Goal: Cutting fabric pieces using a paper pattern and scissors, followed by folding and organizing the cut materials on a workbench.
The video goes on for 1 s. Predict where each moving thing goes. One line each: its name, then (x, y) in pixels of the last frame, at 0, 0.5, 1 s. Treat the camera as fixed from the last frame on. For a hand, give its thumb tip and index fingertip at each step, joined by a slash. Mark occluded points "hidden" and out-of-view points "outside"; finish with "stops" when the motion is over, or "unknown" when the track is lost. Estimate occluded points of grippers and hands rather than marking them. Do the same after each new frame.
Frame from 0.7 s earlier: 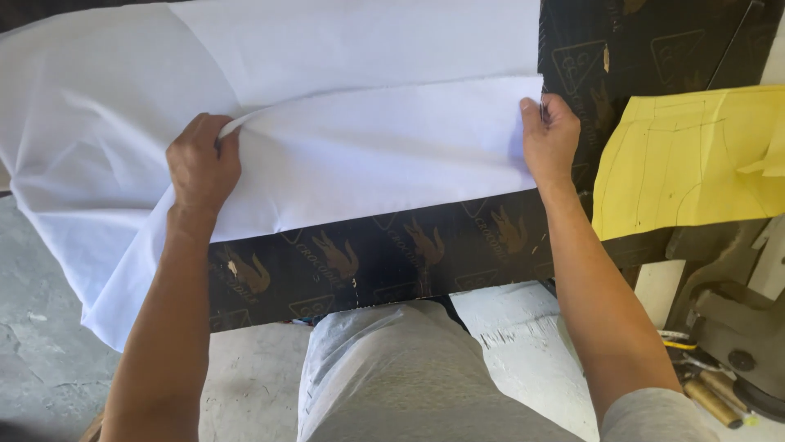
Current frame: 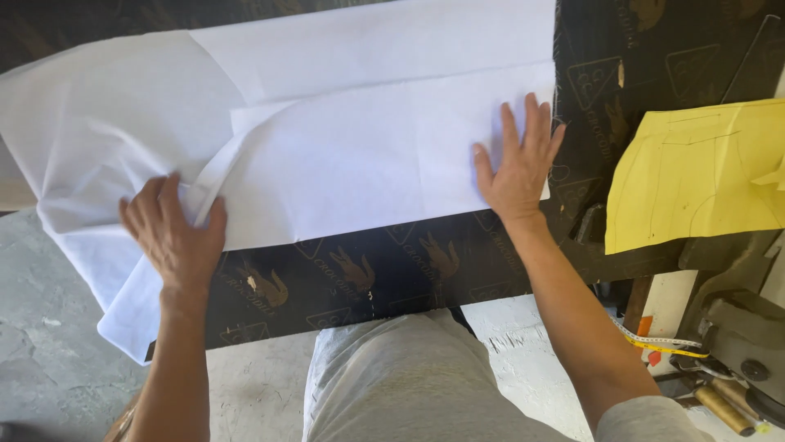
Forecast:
white fabric sheet: (300, 141) (309, 175) (303, 181)
left hand: (213, 195)/(178, 179) (142, 325)/(133, 315) unknown
right hand: (485, 141)/(515, 104) (490, 179)/(515, 139) (482, 201)/(505, 182)

